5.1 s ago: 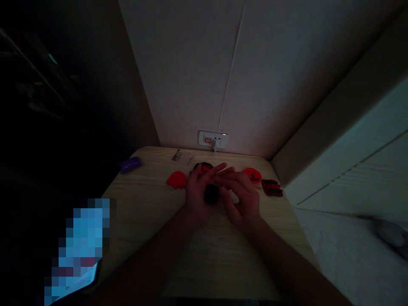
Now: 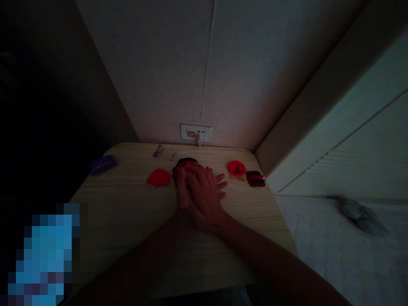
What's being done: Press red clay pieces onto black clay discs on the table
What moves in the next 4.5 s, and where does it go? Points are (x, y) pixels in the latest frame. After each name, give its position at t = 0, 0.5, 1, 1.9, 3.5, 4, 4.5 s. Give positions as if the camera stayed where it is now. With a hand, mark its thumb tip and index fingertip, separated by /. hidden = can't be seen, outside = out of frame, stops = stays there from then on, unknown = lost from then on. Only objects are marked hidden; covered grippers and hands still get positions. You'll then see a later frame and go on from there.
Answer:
black clay piece: hidden (205, 200) (205, 193) (195, 193) hidden hidden hidden

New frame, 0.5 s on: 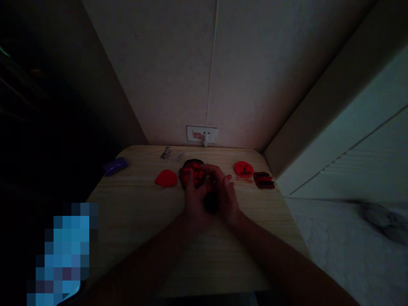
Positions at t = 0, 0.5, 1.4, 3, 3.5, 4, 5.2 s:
black clay piece: (211, 202) (211, 195) (201, 195) hidden hidden hidden hidden
right hand: (225, 175)/(200, 167) (198, 190)/(197, 192) (194, 200)/(194, 186) (189, 198)/(193, 199) (184, 194)/(192, 197) (190, 190)/(192, 181) (180, 200)/(186, 166)

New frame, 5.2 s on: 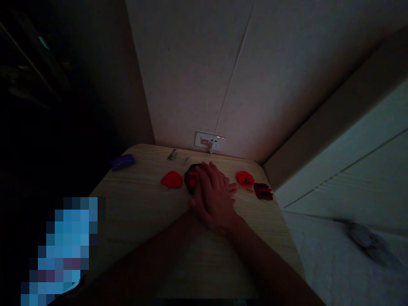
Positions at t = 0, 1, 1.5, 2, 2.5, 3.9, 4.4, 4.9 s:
black clay piece: hidden (213, 205) hidden hidden hidden (204, 188) hidden hidden
right hand: (190, 200)/(197, 169) (222, 189)/(204, 163) (198, 198)/(198, 171) (203, 194)/(197, 171) (208, 194)/(204, 169) (213, 198)/(207, 192) (213, 189)/(205, 176) (206, 190)/(199, 178)

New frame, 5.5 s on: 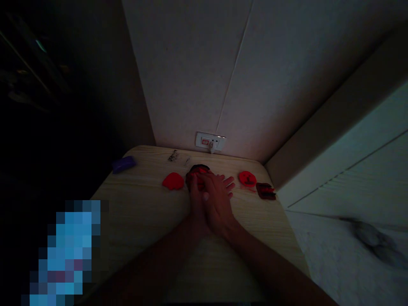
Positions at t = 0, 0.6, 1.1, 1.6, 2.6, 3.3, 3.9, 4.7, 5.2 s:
black clay piece: hidden (217, 201) (214, 195) (230, 173) (224, 177) (222, 178) (226, 185) (224, 183) (224, 182)
left hand: (199, 173)/(219, 172) (208, 176)/(230, 176) (199, 169)/(222, 177) (225, 176)/(223, 175) (219, 174)/(217, 173) (217, 172)/(216, 174) (224, 179)/(223, 177) (221, 176)/(218, 173) (223, 177)/(220, 175)
right hand: (203, 191)/(195, 177) (227, 181)/(215, 173) (217, 189)/(213, 180) (237, 168)/(239, 169) (230, 174)/(235, 174) (227, 176)/(232, 173) (226, 176)/(227, 173) (229, 174)/(227, 174) (229, 173)/(227, 173)

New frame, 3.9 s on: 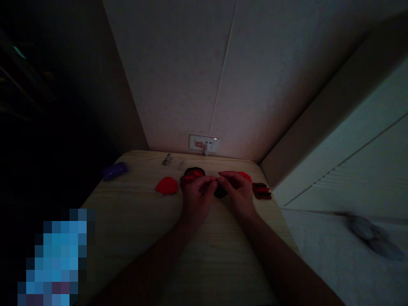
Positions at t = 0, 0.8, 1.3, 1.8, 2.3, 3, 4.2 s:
black clay piece: (220, 188) (219, 185) (219, 185) (211, 179) (213, 177) (214, 179) (214, 183)
left hand: (217, 181)/(217, 180) (215, 178)/(212, 176) (217, 179)/(214, 178) (208, 174)/(207, 175) (212, 176)/(209, 173) (217, 179)/(214, 177) (213, 175)/(211, 183)
right hand: (219, 178)/(220, 175) (222, 176)/(221, 176) (223, 175)/(221, 175) (214, 182)/(215, 179) (213, 182)/(213, 182) (219, 177)/(218, 177) (219, 177)/(216, 186)

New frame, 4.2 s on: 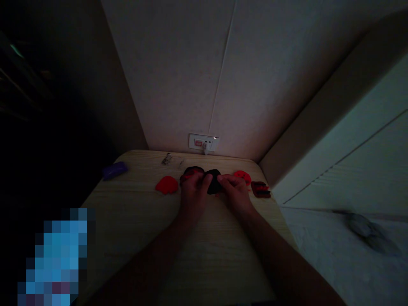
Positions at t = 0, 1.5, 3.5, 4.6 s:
black clay piece: (214, 182) (216, 188) (209, 207) (207, 203)
left hand: (212, 174)/(211, 182) (211, 176)/(211, 197) (199, 177)/(227, 182) (200, 175)/(217, 184)
right hand: (219, 176)/(216, 185) (222, 175)/(217, 198) unknown

